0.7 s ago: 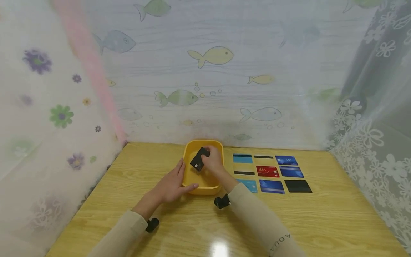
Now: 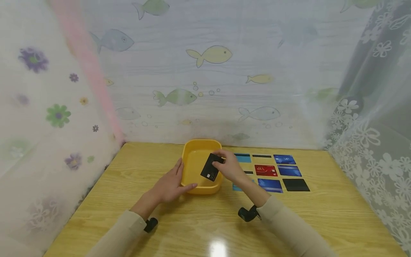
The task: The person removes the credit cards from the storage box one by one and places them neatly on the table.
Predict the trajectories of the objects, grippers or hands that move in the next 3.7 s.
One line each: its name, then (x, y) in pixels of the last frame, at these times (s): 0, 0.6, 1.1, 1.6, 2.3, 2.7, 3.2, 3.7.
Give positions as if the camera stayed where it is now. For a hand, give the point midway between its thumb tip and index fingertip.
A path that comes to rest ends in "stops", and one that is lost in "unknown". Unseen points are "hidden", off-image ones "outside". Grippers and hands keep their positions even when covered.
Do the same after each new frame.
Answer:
black credit card with chip: (212, 167) (218, 170) (221, 171) (228, 174) (241, 187) (245, 193) (247, 200) (247, 201)
right hand: (210, 158) (216, 160) (223, 163) (230, 168) (242, 182) (245, 189) (248, 196) (247, 198)

